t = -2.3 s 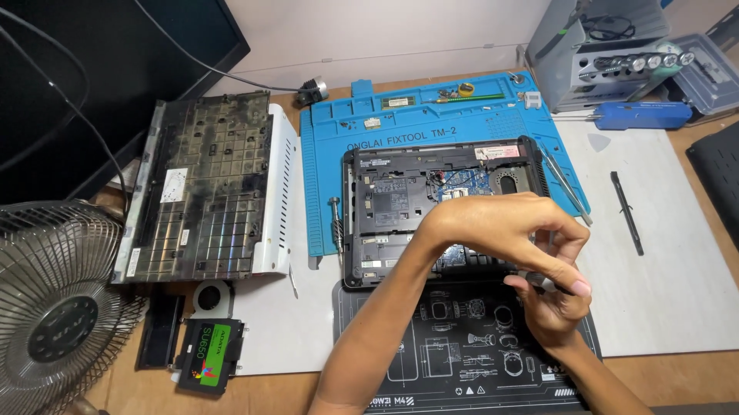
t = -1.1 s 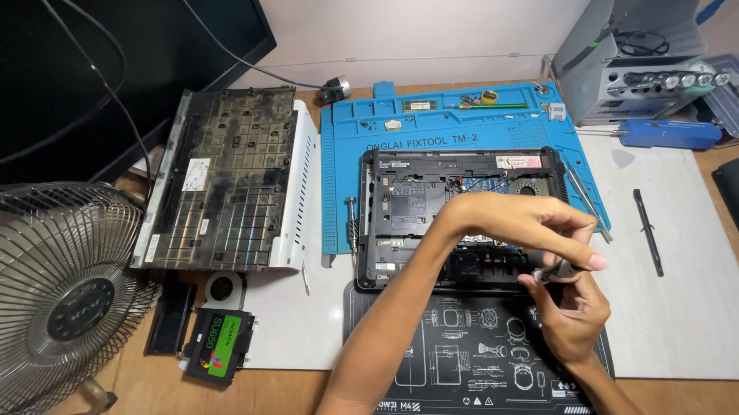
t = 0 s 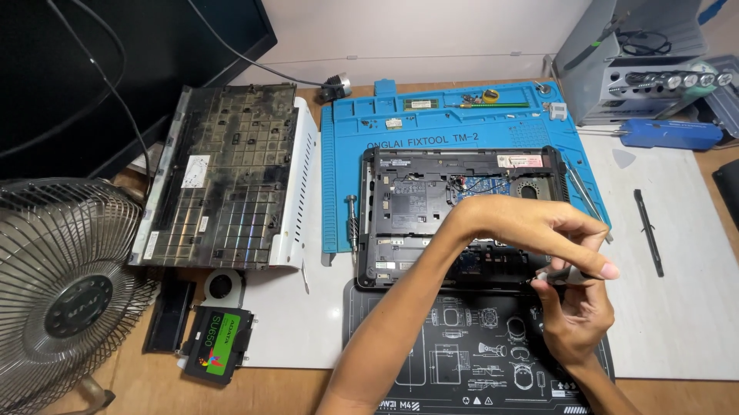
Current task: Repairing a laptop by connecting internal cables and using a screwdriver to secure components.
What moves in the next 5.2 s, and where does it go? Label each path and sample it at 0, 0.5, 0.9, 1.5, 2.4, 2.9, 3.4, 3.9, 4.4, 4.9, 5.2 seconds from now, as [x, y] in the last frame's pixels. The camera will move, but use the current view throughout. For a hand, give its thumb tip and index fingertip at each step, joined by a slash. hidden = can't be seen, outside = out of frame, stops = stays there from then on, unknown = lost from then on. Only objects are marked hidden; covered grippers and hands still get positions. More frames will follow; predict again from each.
left hand: [611, 276]/[564, 256] [608, 270]/[563, 250] [606, 268]/[562, 248] [610, 269]/[563, 252] [616, 278]/[570, 255] [618, 279]/[586, 274] [619, 280]/[603, 280] [615, 276]/[604, 278] [612, 273]/[602, 274] [613, 275]/[601, 275] [616, 281]/[610, 281]
right hand: [540, 283]/[554, 276] [533, 286]/[558, 272] [548, 280]/[541, 265] [551, 281]/[542, 266] [548, 282]/[557, 271] [543, 281]/[555, 274] [551, 282]/[558, 277] [544, 279]/[554, 269] [539, 286]/[560, 256] [557, 278]/[540, 270] [544, 283]/[553, 275]

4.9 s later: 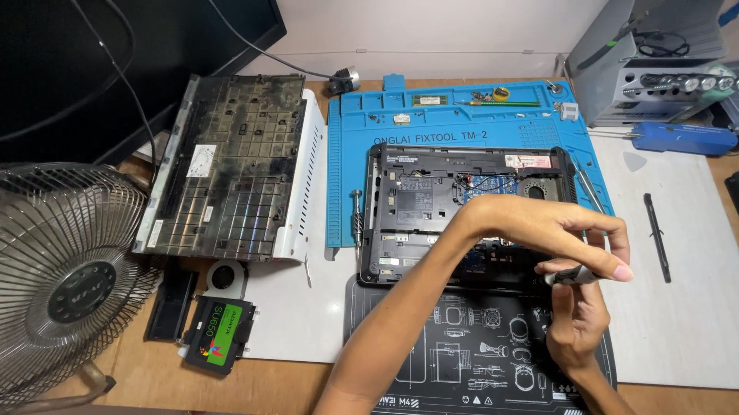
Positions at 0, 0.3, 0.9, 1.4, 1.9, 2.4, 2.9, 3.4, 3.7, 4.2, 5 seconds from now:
right hand: [563, 279]/[545, 271] [549, 284]/[559, 277] [549, 284]/[560, 275] [540, 286]/[570, 265] [556, 286]/[556, 269] [566, 282]/[548, 275] [560, 284]/[558, 275] [557, 285]/[560, 278] [558, 290]/[557, 267] [563, 284]/[549, 276] [541, 289]/[562, 271]

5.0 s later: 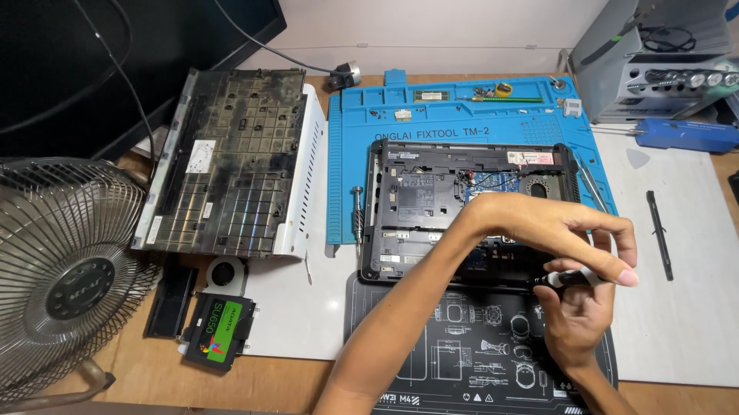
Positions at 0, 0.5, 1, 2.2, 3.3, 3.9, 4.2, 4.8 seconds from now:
black and white precision screwdriver: [570, 278] [574, 277] [572, 276] [571, 282] [583, 276] [625, 288] [630, 292] [628, 296]
left hand: [627, 282]/[620, 280] [628, 282]/[622, 280] [627, 282]/[621, 280] [626, 291]/[638, 259] [529, 255]/[537, 263] [526, 264]/[533, 274] [523, 266]/[533, 274] [518, 240]/[523, 249]
right hand: [542, 286]/[563, 267] [548, 286]/[567, 271] [546, 285]/[575, 264] [564, 289]/[552, 283] [548, 281]/[560, 267] [594, 285]/[620, 275] [597, 286]/[624, 280] [595, 288]/[622, 286]

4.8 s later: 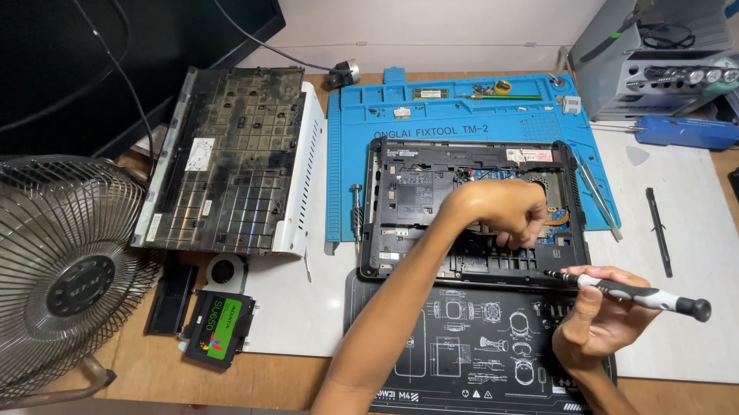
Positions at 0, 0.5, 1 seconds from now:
black and white precision screwdriver: [625, 292] [587, 305] [571, 309]
left hand: [516, 236]/[520, 245] [487, 170]/[490, 166] [423, 107]/[435, 117]
right hand: [592, 283]/[619, 282] [558, 292]/[587, 291] [537, 294]/[564, 291]

